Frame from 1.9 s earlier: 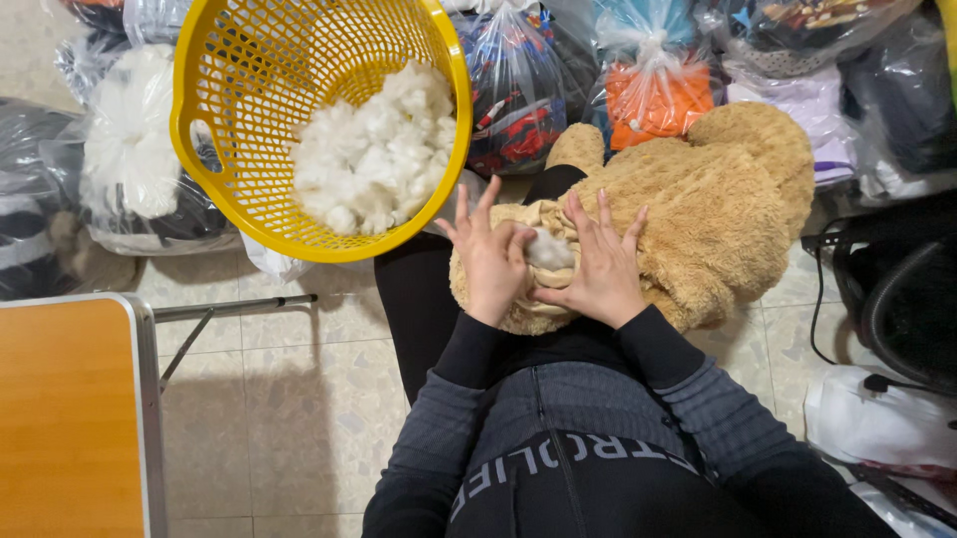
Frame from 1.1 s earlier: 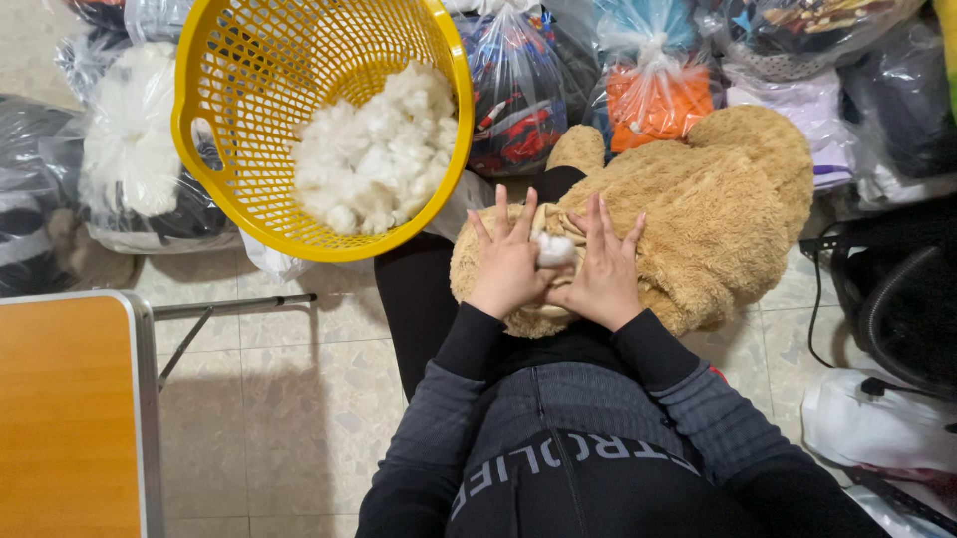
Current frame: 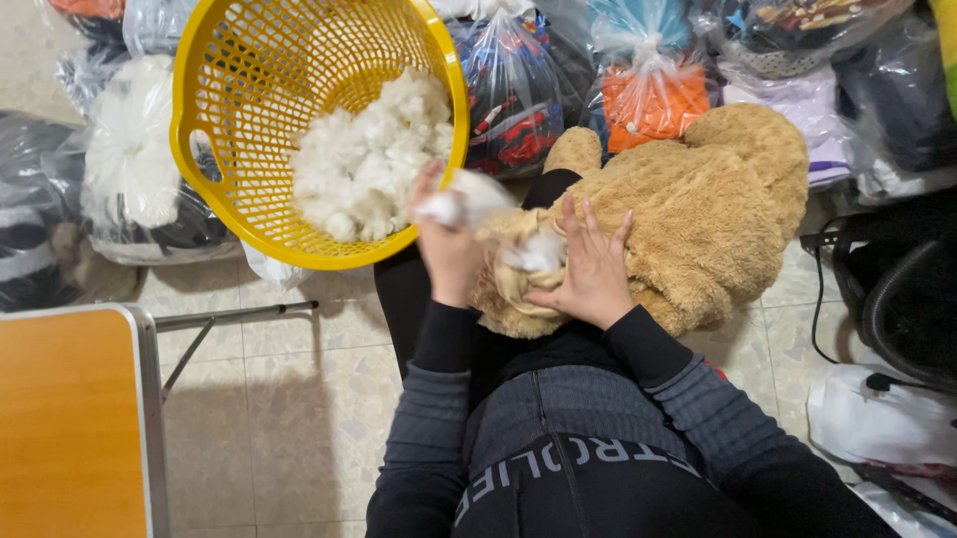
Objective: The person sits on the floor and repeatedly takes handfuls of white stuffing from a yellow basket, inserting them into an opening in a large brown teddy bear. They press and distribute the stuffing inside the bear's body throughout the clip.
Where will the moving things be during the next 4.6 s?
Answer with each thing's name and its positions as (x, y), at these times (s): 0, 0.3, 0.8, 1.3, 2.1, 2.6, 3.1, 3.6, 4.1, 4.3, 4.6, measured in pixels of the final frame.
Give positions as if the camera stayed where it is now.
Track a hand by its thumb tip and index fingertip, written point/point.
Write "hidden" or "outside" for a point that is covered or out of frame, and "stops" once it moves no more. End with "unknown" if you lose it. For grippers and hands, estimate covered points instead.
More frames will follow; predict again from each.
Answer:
tuft of white stuffing: (461, 200) (350, 144) hidden hidden hidden hidden hidden hidden hidden hidden hidden
tuft of white stuffing: hidden (547, 251) (547, 251) (549, 244) (552, 261) (535, 237) (410, 166) hidden hidden hidden hidden
left hand: (466, 198)/(438, 170) (353, 147)/(339, 152) (553, 271)/(544, 238) (532, 234)/(535, 239) (531, 262)/(556, 252) (510, 243)/(531, 226) (411, 183)/(397, 149) (515, 233)/(509, 213) (547, 266)/(558, 260) (550, 255)/(554, 250) (539, 229)/(553, 227)
right hand: (525, 301)/(574, 198) (531, 302)/(579, 205) (528, 300)/(595, 200) (529, 301)/(591, 201) (529, 298)/(603, 199) (528, 292)/(600, 190) (533, 304)/(581, 199) (529, 298)/(591, 197) stops

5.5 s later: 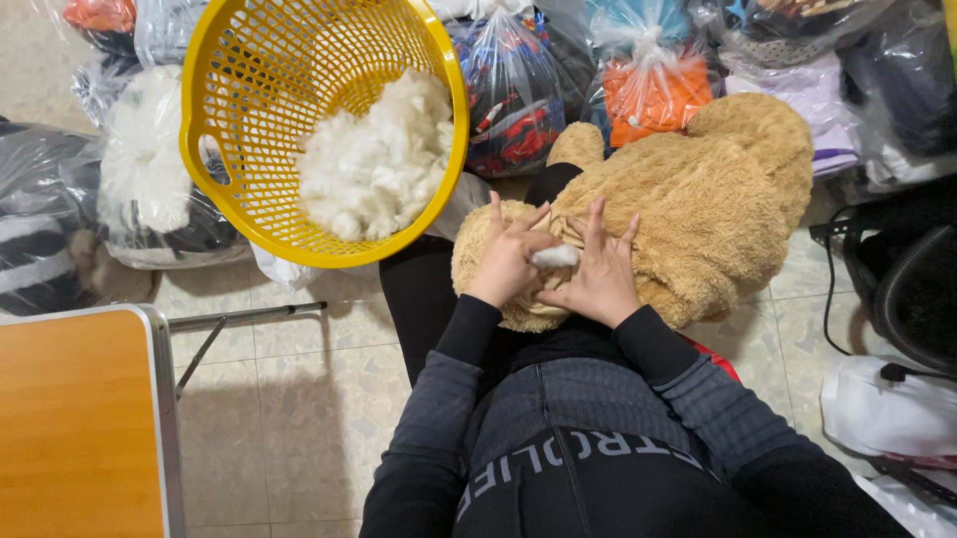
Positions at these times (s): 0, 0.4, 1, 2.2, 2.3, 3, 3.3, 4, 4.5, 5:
tuft of white stuffing: (555, 257) (521, 229) (364, 186) hidden hidden hidden hidden hidden hidden hidden
tuft of white stuffing: hidden hidden hidden hidden hidden (564, 247) (570, 221) (383, 169) hidden hidden
left hand: (548, 259)/(562, 249) (507, 225)/(520, 212) (396, 197)/(326, 190) (502, 241)/(493, 246) (503, 241)/(494, 244) (509, 246)/(497, 239) (506, 244)/(490, 235) (416, 190)/(361, 183) (501, 228)/(481, 218) (517, 241)/(500, 253)
right hand: (535, 298)/(607, 198) (531, 301)/(594, 198) (533, 303)/(584, 204) (555, 281)/(535, 266) (543, 274)/(533, 266) (593, 231)/(584, 235) (596, 202)/(591, 213) (562, 243)/(566, 240) (554, 266)/(545, 248) (549, 267)/(556, 271)

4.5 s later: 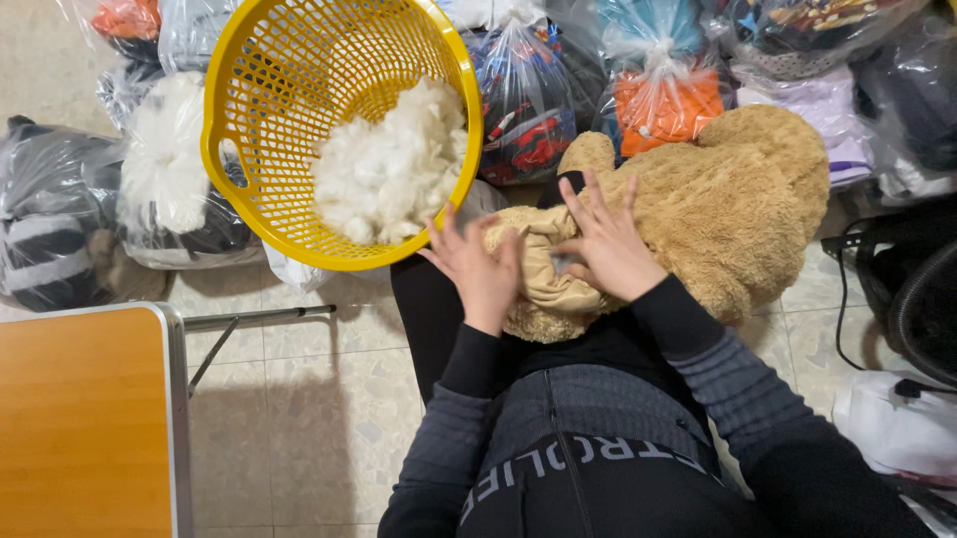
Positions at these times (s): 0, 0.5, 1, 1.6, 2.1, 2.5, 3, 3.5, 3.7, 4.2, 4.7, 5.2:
tuft of white stuffing: hidden hidden (572, 263) (568, 266) (558, 272) (579, 261) (582, 251) (582, 248) (584, 263) (571, 240) (468, 209) hidden
left hand: (515, 236)/(495, 226) (530, 249)/(514, 261) (526, 260)/(515, 265) (516, 272)/(507, 274) (528, 272)/(518, 272) (531, 271)/(519, 271) (523, 270)/(513, 268) (571, 275)/(561, 255) (576, 276)/(577, 259) (542, 259)/(557, 246) (483, 222)/(461, 200) (506, 227)/(496, 210)
right hand: (567, 275)/(559, 256) (562, 276)/(569, 280) (585, 247)/(588, 254) (577, 267)/(583, 256) (549, 280)/(560, 270) (586, 257)/(576, 260) (604, 241)/(591, 221) (584, 255)/(571, 239) (585, 267)/(573, 256) (555, 292)/(604, 206) (546, 304)/(596, 211) (550, 300)/(604, 211)

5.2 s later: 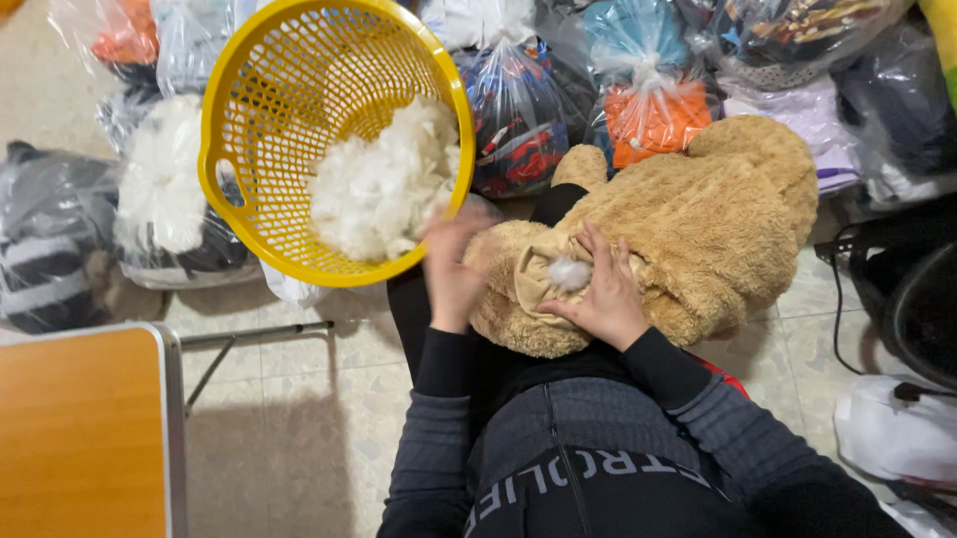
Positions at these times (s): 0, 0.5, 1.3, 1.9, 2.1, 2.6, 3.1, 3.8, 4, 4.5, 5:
large brown teddy bear: (665, 241) (664, 240) (658, 244) (663, 245) (661, 246) (663, 247) (665, 246) (695, 236) (696, 238) (676, 241) (693, 239)
tuft of white stuffing: (568, 273) (548, 256) hidden hidden hidden hidden hidden hidden hidden hidden hidden
tuft of white stuffing: hidden hidden hidden hidden (547, 288) (553, 284) (538, 281) (535, 275) (534, 268) (542, 256) (566, 249)
left hand: (494, 239)/(485, 222) (526, 250)/(542, 241) (525, 261)/(508, 261) (512, 263)/(503, 260) (510, 268)/(501, 273) (509, 278)/(498, 274) (505, 281)/(502, 280) (527, 273)/(523, 253) (527, 261)/(526, 249) (504, 258)/(501, 260) (560, 274)/(563, 239)
right hand: (541, 310)/(592, 221) (539, 312)/(600, 224) (550, 290)/(555, 277) (546, 283)/(538, 266) (565, 288)/(562, 290) (576, 276)/(569, 282) (556, 264)/(562, 265) (554, 284)/(548, 274) (552, 278)/(547, 267) (560, 254)/(560, 245) (558, 264)/(563, 257)

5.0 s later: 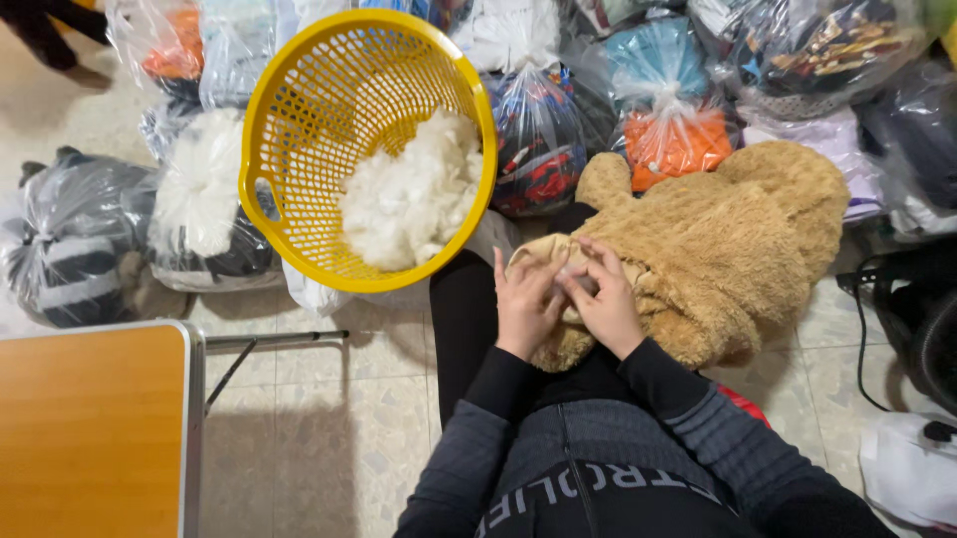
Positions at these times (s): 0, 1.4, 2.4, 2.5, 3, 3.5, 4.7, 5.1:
large brown teddy bear: (692, 259) (671, 260) (674, 260) (674, 261) (678, 260) (669, 261) (673, 257) (669, 248)
tuft of white stuffing: (570, 265) (323, 191) hidden hidden hidden hidden hidden hidden
tuft of white stuffing: hidden (546, 270) (544, 296) (541, 292) (360, 215) hidden hidden hidden
tuft of white stuffing: hidden hidden hidden hidden hidden hidden (519, 265) (348, 197)
left hand: (563, 289)/(567, 254) (551, 278)/(547, 271) (542, 283)/(543, 281) (535, 279)/(540, 276) (395, 211)/(351, 201) (545, 292)/(538, 279) (501, 253)/(510, 252) (368, 181)/(339, 176)
right hand: (561, 279)/(566, 272) (547, 323)/(571, 244) (549, 330)/(576, 254) (548, 331)/(577, 254) (547, 330)/(576, 256) (546, 331)/(571, 256) (546, 292)/(551, 271) (545, 306)/(545, 272)

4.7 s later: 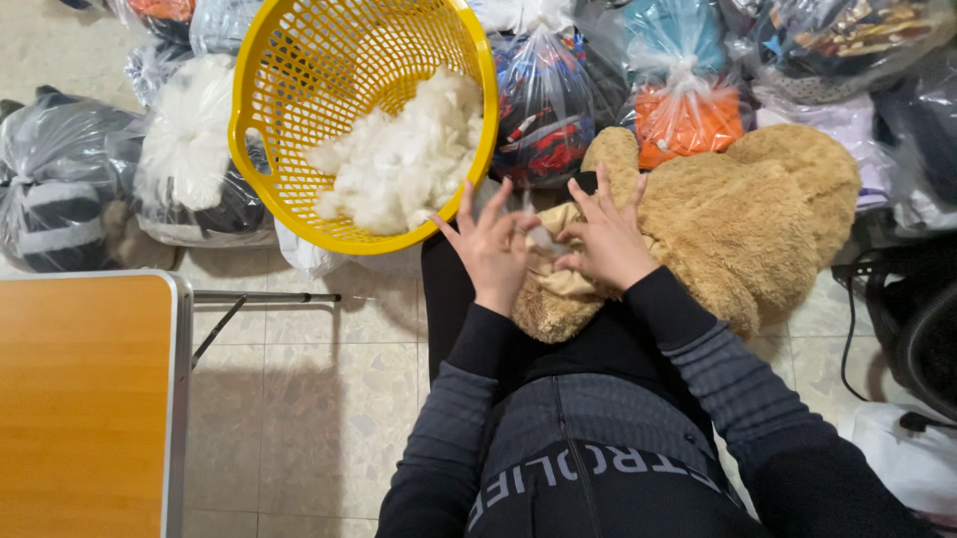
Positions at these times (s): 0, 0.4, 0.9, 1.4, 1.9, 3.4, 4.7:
large brown teddy bear: (698, 238) (694, 229) (688, 229) (688, 229) (691, 223) (702, 228) (696, 218)
tuft of white stuffing: (538, 239) (361, 160) hidden hidden hidden hidden hidden
left hand: (520, 226)/(530, 226) (382, 145)/(352, 138) (463, 197)/(451, 184) (534, 259)/(518, 262) (552, 261)/(530, 263) (551, 257)/(529, 250) (520, 238)/(510, 242)
right hand: (563, 269)/(569, 247) (560, 283)/(562, 249) (555, 287)/(575, 252) (559, 283)/(573, 281) (564, 299)/(573, 298) (594, 239)/(589, 245) (571, 257)/(566, 252)

